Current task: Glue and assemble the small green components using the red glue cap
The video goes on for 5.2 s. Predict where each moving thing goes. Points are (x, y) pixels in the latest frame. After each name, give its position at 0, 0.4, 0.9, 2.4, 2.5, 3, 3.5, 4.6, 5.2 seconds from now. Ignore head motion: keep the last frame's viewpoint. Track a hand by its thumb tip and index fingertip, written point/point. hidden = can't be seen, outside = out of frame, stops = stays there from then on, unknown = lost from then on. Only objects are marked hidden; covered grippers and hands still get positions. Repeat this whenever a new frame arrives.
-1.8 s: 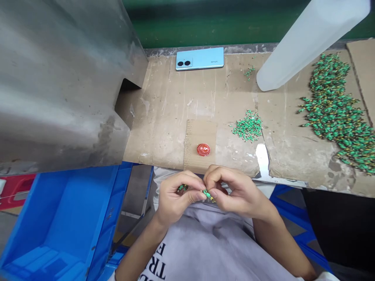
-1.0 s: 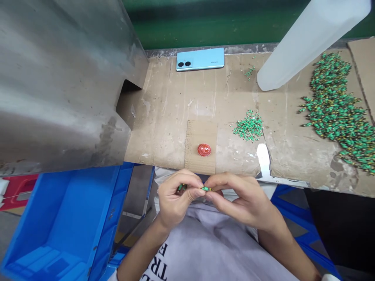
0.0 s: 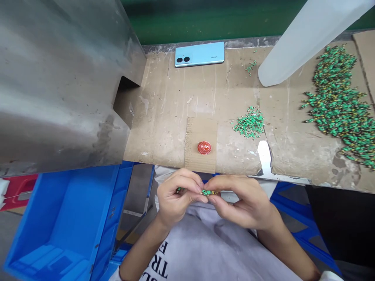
handful of green and gold components: (179, 190) (180, 190) hidden hidden hidden (183, 185) (184, 191) (173, 165) (188, 174)
left hand: (203, 199)/(189, 195) (205, 199)/(190, 195) (199, 195)/(189, 197) (199, 189)/(174, 202) (200, 191)/(173, 202) (206, 193)/(193, 184) (196, 186)/(200, 185) (161, 159)/(156, 142) (190, 165)/(194, 171)
right hand: (197, 193)/(192, 196) (198, 192)/(192, 197) (195, 194)/(192, 198) (196, 193)/(192, 201) (196, 193)/(191, 201) (201, 189)/(197, 194) (204, 188)/(197, 192) (297, 134)/(300, 130) (241, 144)/(240, 147)

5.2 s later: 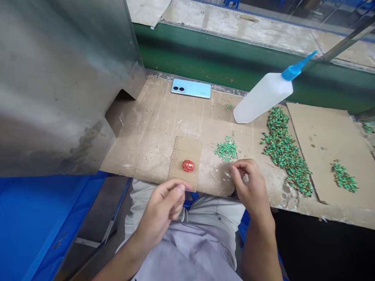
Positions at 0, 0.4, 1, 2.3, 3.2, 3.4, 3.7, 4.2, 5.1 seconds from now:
green and gold lure-shaped component: hidden hidden hidden (165, 175) (153, 174) (154, 173) (160, 178) (178, 194) (180, 191)
handful of green and gold components: (171, 192) (180, 200) (176, 201) hidden hidden hidden hidden (160, 195) (157, 194)
tiny green pin piece: hidden hidden hidden (192, 166) (184, 175) (182, 177) (179, 181) (187, 188) (188, 190)
left hand: (175, 182)/(178, 189) (185, 192)/(190, 201) (180, 196)/(180, 208) (157, 172)/(156, 164) (143, 170)/(147, 170) (144, 173)/(146, 172) (149, 175)/(149, 178) (166, 188)/(165, 190) (170, 190)/(166, 188)
right hand: (218, 167)/(216, 170) (190, 194)/(183, 197) (188, 195)/(184, 199) (184, 169)/(184, 173) (166, 184)/(165, 188) (166, 183)/(165, 187) (171, 183)/(170, 190) (176, 187)/(179, 195) (179, 190)/(180, 195)

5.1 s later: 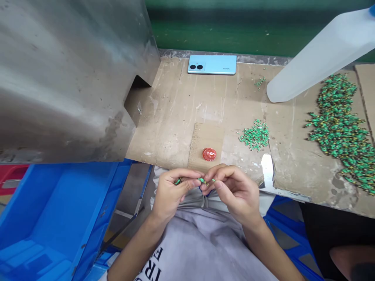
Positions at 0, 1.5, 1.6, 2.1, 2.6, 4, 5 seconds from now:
green and gold lure-shaped component: (203, 181) (211, 198) (211, 198) (211, 200) (211, 198) (206, 199) (205, 203)
handful of green and gold components: (178, 182) (184, 190) (184, 190) (184, 192) (183, 190) (179, 196) (182, 198)
tiny green pin piece: (213, 180) (210, 193) (210, 193) hidden hidden hidden hidden
left hand: (191, 179)/(186, 177) (206, 196)/(197, 194) (206, 196)/(197, 194) (205, 198)/(198, 196) (202, 195)/(195, 194) (201, 201)/(192, 200) (201, 208)/(187, 203)
right hand: (202, 180)/(203, 185) (197, 192)/(199, 197) (197, 192)/(198, 197) (197, 194)/(199, 199) (201, 194)/(200, 198) (199, 201)/(196, 208) (200, 204)/(196, 211)

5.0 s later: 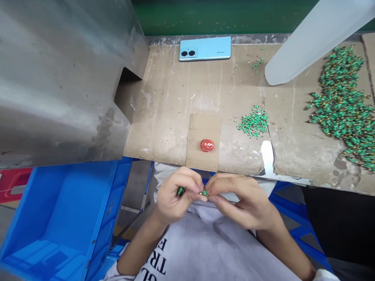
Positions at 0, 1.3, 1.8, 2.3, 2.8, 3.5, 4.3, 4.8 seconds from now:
green and gold lure-shaped component: (204, 193) (207, 186) (205, 187) (201, 187) (209, 185) hidden hidden hidden
handful of green and gold components: (180, 190) (179, 197) (179, 194) (180, 191) (183, 191) (175, 162) hidden hidden
left hand: (199, 199)/(186, 194) (192, 187)/(197, 184) (186, 187)/(195, 188) (185, 187)/(186, 193) (189, 184)/(192, 189) (168, 160)/(166, 152) (188, 170)/(194, 178) (192, 180)/(199, 191)
right hand: (199, 195)/(195, 202) (204, 189)/(195, 196) (196, 188)/(194, 191) (193, 190)/(194, 192) (197, 187)/(194, 188) (252, 137)/(251, 138) (236, 151)/(234, 154) (200, 177)/(194, 179)

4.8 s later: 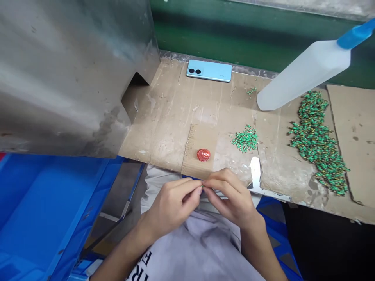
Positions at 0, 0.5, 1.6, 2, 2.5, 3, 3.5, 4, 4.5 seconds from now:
green and gold lure-shaped component: hidden hidden (176, 170) (167, 161) (163, 163) (170, 165) (174, 167) (192, 188) (194, 190)
tiny green pin piece: hidden hidden (208, 156) (198, 168) (181, 172) (184, 172) (189, 170) (194, 183) hidden
left hand: (186, 188)/(192, 200) (183, 183)/(183, 195) (170, 170)/(170, 163) (159, 160)/(158, 157) (155, 163)/(155, 160) (159, 163)/(160, 158) (164, 168)/(164, 161) (183, 189)/(180, 183) (185, 192)/(181, 187)
right hand: (194, 185)/(189, 187) (192, 180)/(190, 186) (199, 157)/(197, 161) (190, 168)/(186, 172) (174, 170)/(173, 176) (176, 171)/(175, 176) (182, 172)/(178, 177) (187, 184)/(184, 188) (187, 184)/(184, 192)

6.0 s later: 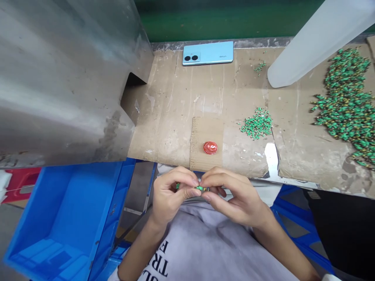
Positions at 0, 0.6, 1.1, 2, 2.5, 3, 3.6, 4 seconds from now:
green and gold lure-shaped component: (201, 188) (200, 192) (200, 191) (200, 193) (200, 192) (199, 191) (200, 195) (202, 196)
left hand: (191, 192)/(185, 188) (194, 200)/(186, 193) (191, 198)/(186, 189) (193, 200)/(187, 192) (193, 200)/(187, 190) (194, 201)/(185, 190) (197, 202)/(186, 195) (198, 202)/(189, 196)
right hand: (190, 193)/(188, 192) (192, 193)/(189, 196) (193, 193)/(190, 191) (185, 194)/(188, 193) (183, 192)/(190, 191) (182, 191)/(189, 192) (188, 197)/(191, 196) (194, 200)/(189, 201)

